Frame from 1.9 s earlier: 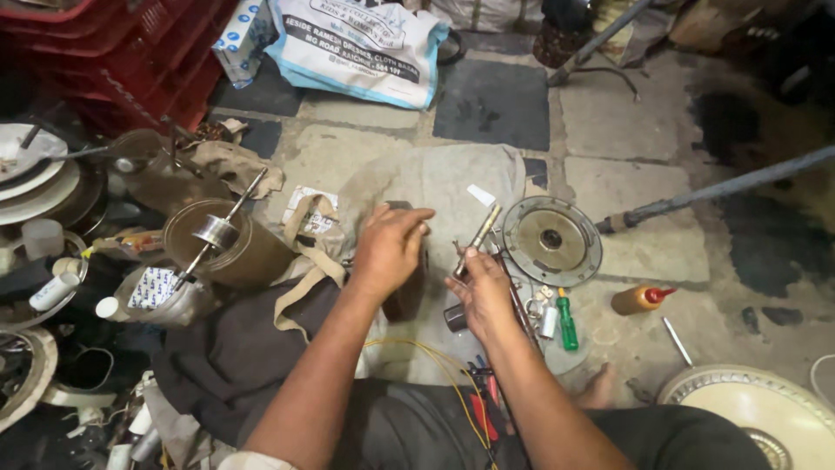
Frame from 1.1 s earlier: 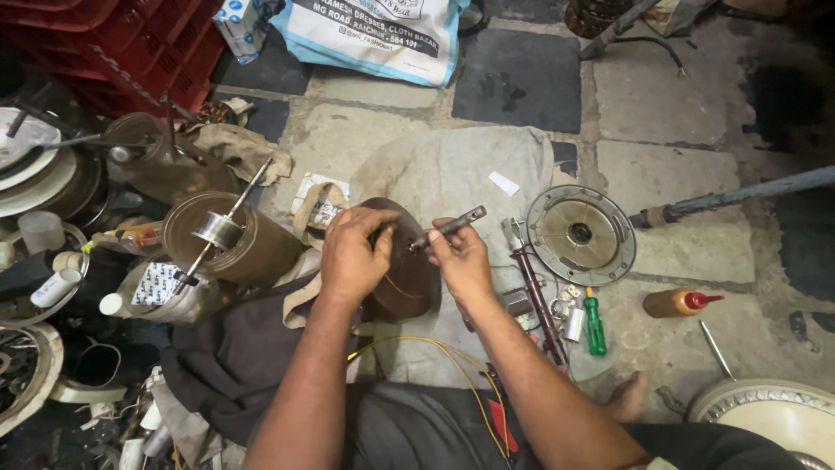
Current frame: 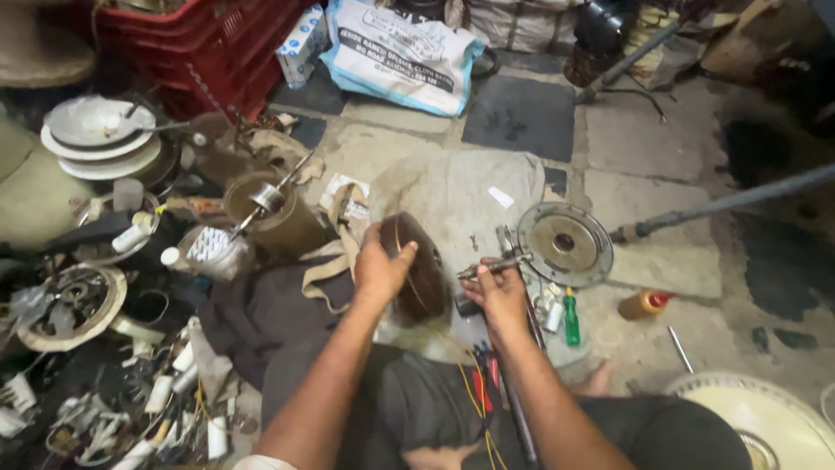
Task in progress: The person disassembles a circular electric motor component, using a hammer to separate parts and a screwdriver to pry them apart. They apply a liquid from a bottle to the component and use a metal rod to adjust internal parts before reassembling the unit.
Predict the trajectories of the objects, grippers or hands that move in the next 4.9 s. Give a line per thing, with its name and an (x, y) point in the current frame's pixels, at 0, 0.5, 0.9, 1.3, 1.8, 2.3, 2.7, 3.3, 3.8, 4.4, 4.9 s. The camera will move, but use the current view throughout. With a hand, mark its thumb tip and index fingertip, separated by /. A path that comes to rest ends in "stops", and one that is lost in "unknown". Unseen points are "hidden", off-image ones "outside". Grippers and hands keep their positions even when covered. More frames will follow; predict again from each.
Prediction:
round brown fan motor: (414, 268) (406, 304) (405, 306) (396, 309) (394, 314) (407, 334) (420, 333) (422, 322) (430, 330) (434, 347) (417, 328)
short steel rod punch: (493, 266) (479, 287) (469, 279) (462, 276) (473, 288) (484, 298) (478, 303) (480, 302) (515, 302) (486, 298) (453, 279)
left hand: (415, 246)/(381, 223) (415, 276)/(385, 250) (432, 280)/(445, 270) (380, 264)/(382, 251) (362, 278)/(343, 293) (404, 319)/(362, 291) (406, 320)/(367, 299) (411, 302)/(382, 281) (425, 294)/(394, 278) (425, 319)/(436, 298) (414, 277)/(417, 265)
right hand: (483, 269)/(483, 263) (473, 286)/(474, 277) (465, 279)/(461, 275) (459, 276)/(455, 271) (471, 285)/(467, 289) (483, 296)/(479, 299) (477, 302)/(474, 298) (483, 303)/(479, 301) (521, 301)/(517, 295) (487, 294)/(488, 287) (452, 278)/(452, 268)

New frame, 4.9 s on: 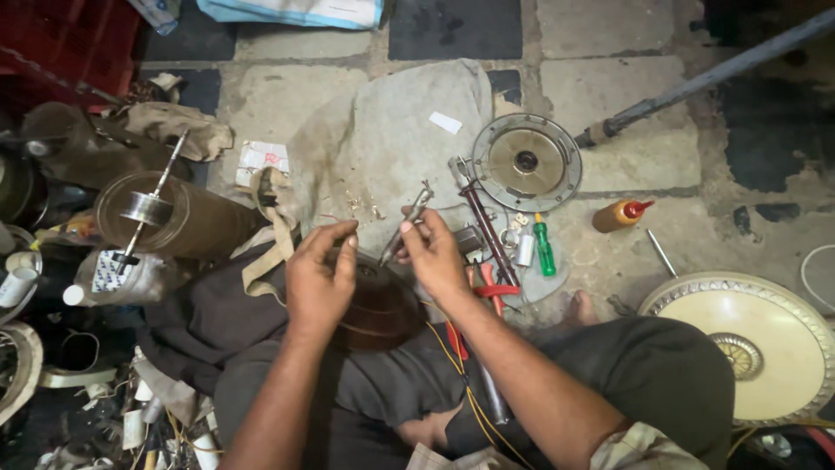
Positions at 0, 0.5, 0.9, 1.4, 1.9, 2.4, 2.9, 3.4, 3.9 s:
round brown fan motor: (372, 303) (372, 303) (372, 303) (372, 303) (372, 303) (372, 303) (372, 303) (372, 303) (393, 279)
short steel rod punch: (406, 226) (389, 231) (385, 234) (381, 235) (388, 237) (385, 229) (387, 228) (281, 248) (376, 206)
steel-handled hammer: (479, 324) (479, 324) (478, 313) (498, 223) (498, 225) (516, 206) (485, 200) (518, 268) (500, 290)
left hand: (353, 242)/(354, 228) (386, 255)/(382, 235) (388, 254)/(381, 241) (385, 252)/(378, 240) (387, 252)/(380, 242) (389, 248)/(380, 239) (384, 247)/(377, 239) (287, 241)/(299, 245) (385, 207)/(367, 212)
right hand: (405, 226)/(403, 213) (390, 238)/(388, 227) (459, 277)/(482, 253) (478, 225)/(476, 197) (460, 222)/(456, 184) (469, 188)/(476, 175) (446, 178)/(456, 171) (478, 243)/(486, 237) (457, 269)/(470, 233)

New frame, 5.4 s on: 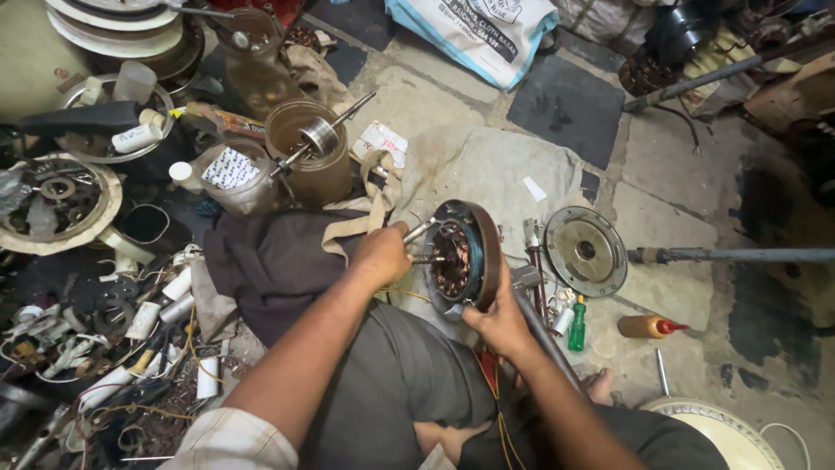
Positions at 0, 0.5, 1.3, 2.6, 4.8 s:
round brown fan motor: (463, 258) (471, 265) (475, 265) (451, 244) (451, 267)
short steel rod punch: (411, 236) (406, 234) (414, 227) (377, 249) (377, 249)
left hand: (409, 253)/(403, 243) (418, 240)/(402, 239) (428, 236)/(415, 235) (485, 215)/(477, 237) (59, 380)/(34, 377)
right hand: (464, 309)/(494, 247) (461, 315)/(505, 261) (457, 310)/(503, 267) (526, 320)/(541, 297) (506, 373)/(510, 347)

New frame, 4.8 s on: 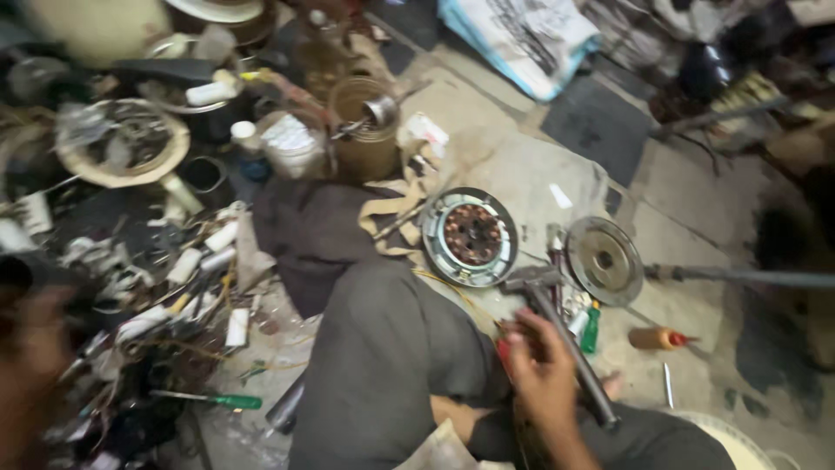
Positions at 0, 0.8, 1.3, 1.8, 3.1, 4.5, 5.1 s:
round brown fan motor: (470, 238) (466, 234) (494, 213) (499, 210) (506, 198) (516, 194) (519, 191)
short dark metal pipe: (26, 287) (551, 307) (583, 294) (602, 277) (594, 244) (660, 259) (592, 263)
left hand: (108, 282)/(84, 276) (497, 190)/(490, 211) (518, 172)/(514, 200) (525, 173)/(518, 200) (529, 168)/(521, 196) (523, 163)/(513, 196) (531, 175)/(522, 194)
right hand: (513, 340)/(518, 317) (526, 321)/(549, 305) (555, 290)/(583, 275) (575, 278)/(613, 264) (575, 252)/(601, 227) (618, 266)/(653, 254) (592, 274)/(620, 263)

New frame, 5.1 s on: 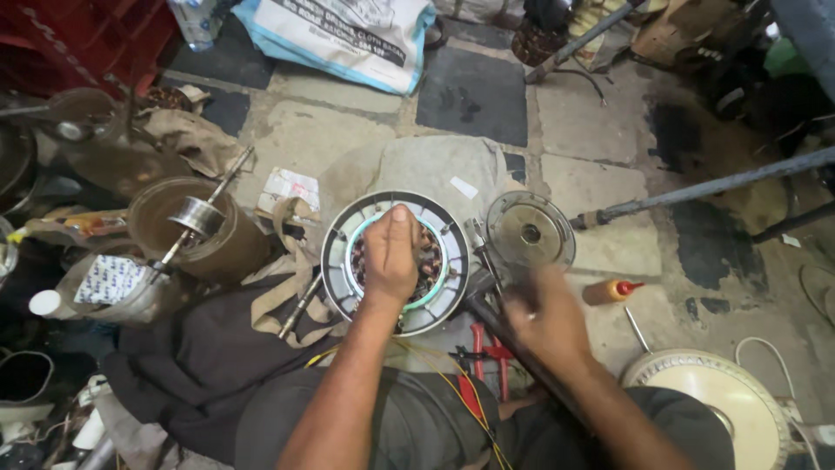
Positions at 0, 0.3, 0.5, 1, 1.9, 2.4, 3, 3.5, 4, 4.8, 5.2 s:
round brown fan motor: (395, 264) (393, 264) (384, 264) (387, 264) (424, 267) (436, 265) (436, 265) (424, 251) (404, 251) (405, 235) (393, 237)
short dark metal pipe: (524, 279) (626, 292) (503, 292) (490, 348) (503, 351) (502, 348) (503, 350) (495, 345) (501, 300) (485, 292) (499, 289)
left hand: (412, 224)/(417, 241) (388, 213)/(403, 247) (389, 213)/(400, 244) (395, 227)/(386, 222) (425, 258)/(422, 242) (351, 229)/(339, 235) (411, 298)/(410, 301) (429, 238)/(425, 223) (423, 216)/(417, 221) (437, 213)/(431, 213) (439, 211)/(428, 209)
right hand: (529, 293)/(553, 269) (548, 299)/(582, 272) (503, 316)/(527, 287) (476, 373)/(497, 342) (483, 375)/(489, 364) (480, 374)/(486, 365) (484, 372)/(490, 358) (478, 368)/(486, 358) (470, 314)/(497, 292) (478, 313)/(503, 282) (491, 305)/(514, 279)

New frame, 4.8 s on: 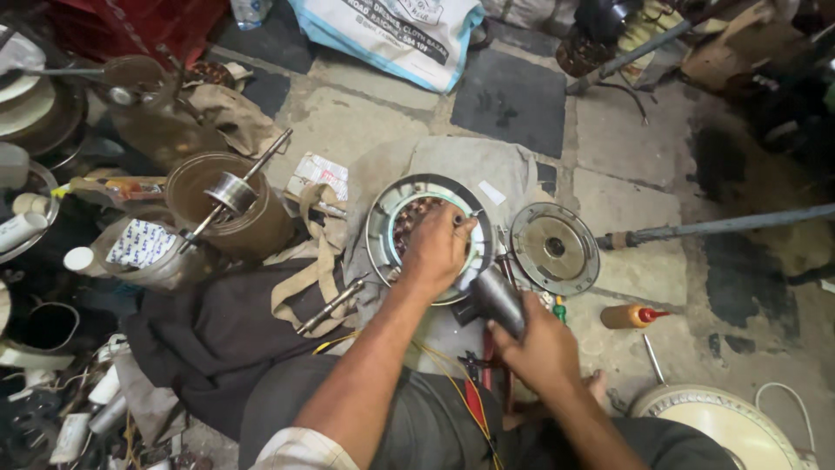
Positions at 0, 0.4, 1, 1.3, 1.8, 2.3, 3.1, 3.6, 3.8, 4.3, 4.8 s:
round brown fan motor: (429, 239) (417, 239) (431, 233) (430, 234) (435, 229) (437, 233) (445, 232) (439, 251) (437, 258) (408, 254) (435, 251)
short dark metal pipe: (501, 304) (515, 304) (513, 299) (512, 294) (563, 280) (550, 287) (480, 358) (538, 337) stops
left hand: (461, 217)/(455, 216) (463, 216)/(452, 212) (462, 213)/(456, 212) (466, 213)/(456, 212) (463, 208)/(459, 207) (469, 215)/(461, 213) (365, 194)/(384, 203) (365, 227)/(381, 238) (371, 229)/(384, 240) (360, 225)/(372, 234) (384, 219)/(397, 228)
right hand: (491, 324)/(520, 295) (505, 318)/(533, 293) (508, 322)/(533, 291) (516, 311)/(539, 284) (535, 303)/(568, 284) (530, 307)/(553, 288) (472, 385)/(493, 352) (435, 295)/(461, 255) (430, 292)/(454, 263) (433, 315)/(448, 278) (473, 302)/(494, 271)

